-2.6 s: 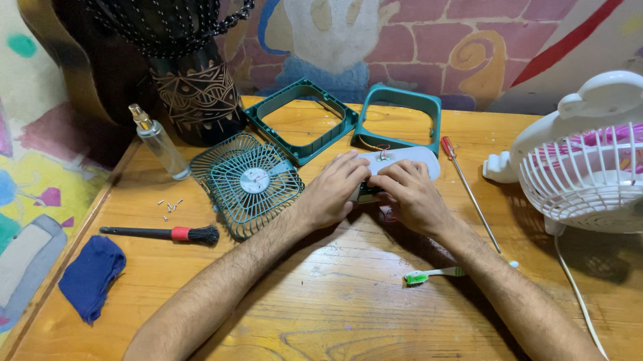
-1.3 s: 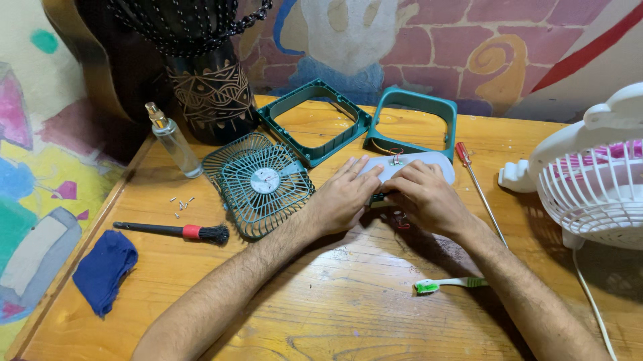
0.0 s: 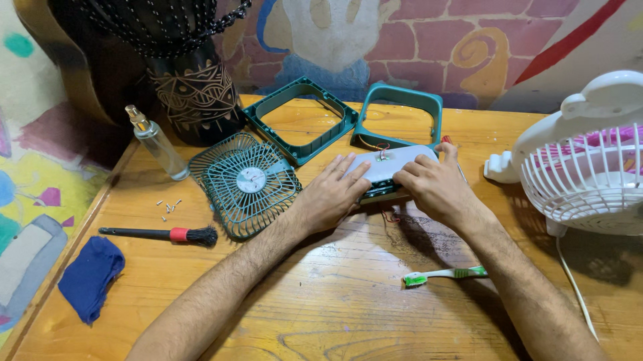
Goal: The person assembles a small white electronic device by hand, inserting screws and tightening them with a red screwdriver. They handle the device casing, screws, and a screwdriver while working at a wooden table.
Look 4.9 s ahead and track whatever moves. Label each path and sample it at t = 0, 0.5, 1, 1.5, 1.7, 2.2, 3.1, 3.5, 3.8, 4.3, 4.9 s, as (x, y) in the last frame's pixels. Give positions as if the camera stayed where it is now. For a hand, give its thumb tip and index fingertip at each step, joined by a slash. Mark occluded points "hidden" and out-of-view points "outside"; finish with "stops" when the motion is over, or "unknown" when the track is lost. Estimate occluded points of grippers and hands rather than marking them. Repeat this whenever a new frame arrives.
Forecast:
white translucent device casing with green nozzle strip and wires: (393, 171) (389, 171) (391, 170) (391, 170) (392, 171) (392, 174) (389, 169) (413, 164) (420, 169) (425, 166) (428, 158)
green and grey control panel cover with holes: (381, 193) (380, 192) (390, 189) (391, 190) (391, 190) (391, 191) (403, 184) (409, 169) (410, 172) (413, 170) (413, 165)
left hand: (359, 206)/(364, 183) (358, 202)/(363, 181) (354, 194)/(363, 180) (355, 195)/(360, 186) (356, 195)/(361, 186) (355, 197)/(365, 182) (399, 191)/(386, 174) (402, 166)/(387, 159) (401, 160)/(394, 157) (401, 159)/(405, 155) (411, 191)/(388, 153)
right hand: (408, 180)/(400, 180) (402, 191)/(399, 183) (428, 194)/(426, 175) (426, 183)/(422, 172) (420, 188)/(423, 175) (421, 189)/(420, 176) (422, 179)/(429, 167) (425, 187)/(445, 136) (426, 186)/(451, 134) (429, 188)/(458, 129) (425, 182)/(464, 127)

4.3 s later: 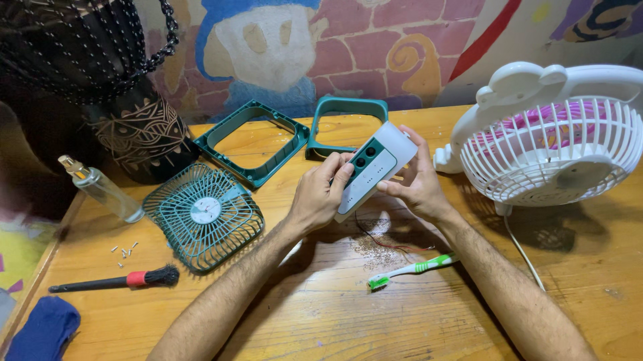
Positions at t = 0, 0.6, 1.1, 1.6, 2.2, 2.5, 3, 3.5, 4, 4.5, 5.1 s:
green and grey control panel cover with holes: (365, 173) (364, 169) (362, 171) (362, 173) (356, 173) (357, 176) (352, 178) (354, 176) (349, 179) stops
left hand: (350, 165)/(355, 161) (366, 194)/(339, 161) (367, 196)/(338, 171) (364, 197)/(336, 172) (358, 191)/(332, 173) (360, 194)/(335, 173) (359, 195)/(332, 179) (361, 192)/(328, 180) (356, 196)/(329, 173) (360, 193)/(329, 177) (361, 200)/(334, 173)
right hand: (381, 188)/(401, 130) (378, 183)/(405, 128) (377, 189)/(403, 129) (376, 189)/(406, 129) (369, 193)/(406, 134) (371, 196)/(407, 137) (371, 196)/(404, 139) (375, 192)/(410, 141) (370, 195)/(402, 144) (373, 193)/(407, 144) (371, 197)/(399, 145)

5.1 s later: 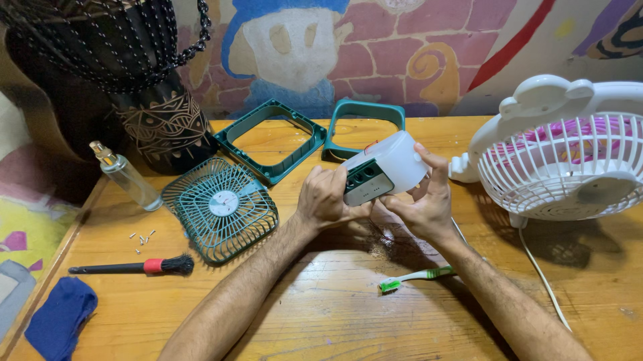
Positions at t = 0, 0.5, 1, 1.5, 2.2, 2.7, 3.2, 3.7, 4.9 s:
white translucent device casing with green nozzle strip and wires: (383, 165) (385, 165) (386, 164) (388, 164) (397, 158) (387, 180) (385, 196) (385, 198) (379, 198)
green and grey control panel cover with holes: (364, 183) (363, 179) (368, 175) (384, 193) (349, 156) (325, 170) (331, 186) (326, 183) (309, 167)
left hand: (373, 202)/(347, 173) (374, 199)/(345, 176) (377, 193)/(353, 156) (387, 206)/(370, 171) (363, 172)/(335, 141) (335, 183)/(309, 168) (337, 204)/(314, 181) (337, 201)/(309, 180) (322, 177)/(298, 163)
right hand: (384, 199)/(415, 149) (382, 196)/(419, 146) (389, 191)/(428, 144) (386, 192)/(432, 150) (414, 171)/(445, 141) (419, 166)/(415, 145) (408, 170)/(394, 154) (410, 170)/(402, 156) (389, 169)/(380, 173)

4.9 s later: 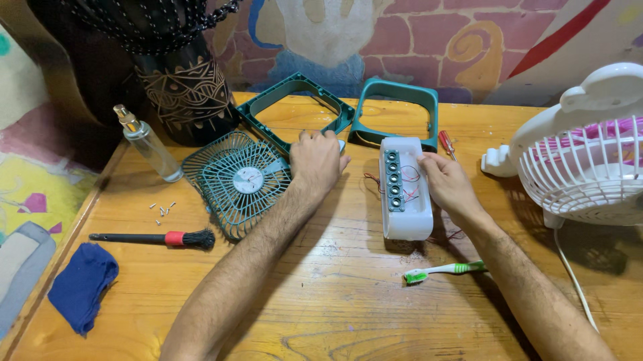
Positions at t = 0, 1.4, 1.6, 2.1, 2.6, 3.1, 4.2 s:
white translucent device casing with green nozzle strip and wires: (406, 189) (407, 195) (408, 193) (408, 197) (413, 199) stops
green and grey control panel cover with holes: (339, 149) (319, 164) stops
left hand: (348, 161)/(324, 144) (416, 162)/(407, 155) (415, 164)/(406, 157) (411, 162)/(401, 158) (413, 168)/(406, 163) (413, 161)/(405, 159) (412, 162)/(408, 154)
right hand: (422, 159)/(409, 162) (419, 164)/(417, 156) (424, 161)/(419, 154) (415, 173)/(416, 169) (422, 170)/(418, 174) (423, 164)/(421, 168) (415, 181)/(417, 183)

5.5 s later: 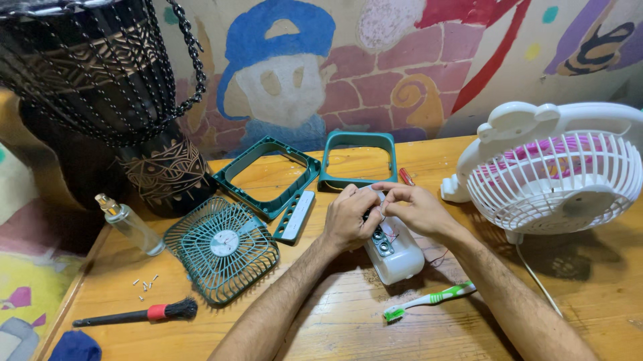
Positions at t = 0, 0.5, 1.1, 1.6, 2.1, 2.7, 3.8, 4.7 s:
left hand: (380, 210)/(374, 208) (382, 209)/(375, 209) (377, 206)/(373, 206) (377, 209)/(377, 200) (372, 209)/(374, 199) (373, 206)/(375, 195) (393, 224)/(387, 217) (392, 222)/(386, 213)
right hand: (386, 210)/(388, 215) (386, 212)/(387, 216) (389, 209)/(389, 214) (397, 208)/(392, 204) (395, 239)/(392, 233) (387, 231)/(390, 222) (391, 223)/(398, 224) (397, 223)/(403, 221)

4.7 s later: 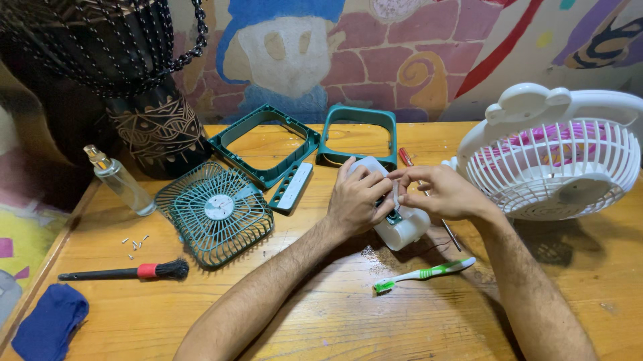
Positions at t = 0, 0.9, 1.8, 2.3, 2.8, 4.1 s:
left hand: (394, 197)/(388, 188) (385, 183)/(386, 176) (388, 189)/(390, 182) (392, 196)/(393, 185) (398, 203)/(397, 190) (396, 192)/(393, 189)
right hand: (399, 198)/(405, 197) (404, 208)/(395, 199) (409, 218)/(404, 210) (403, 203)/(409, 194) (407, 198)/(401, 189) (410, 200)/(409, 196)

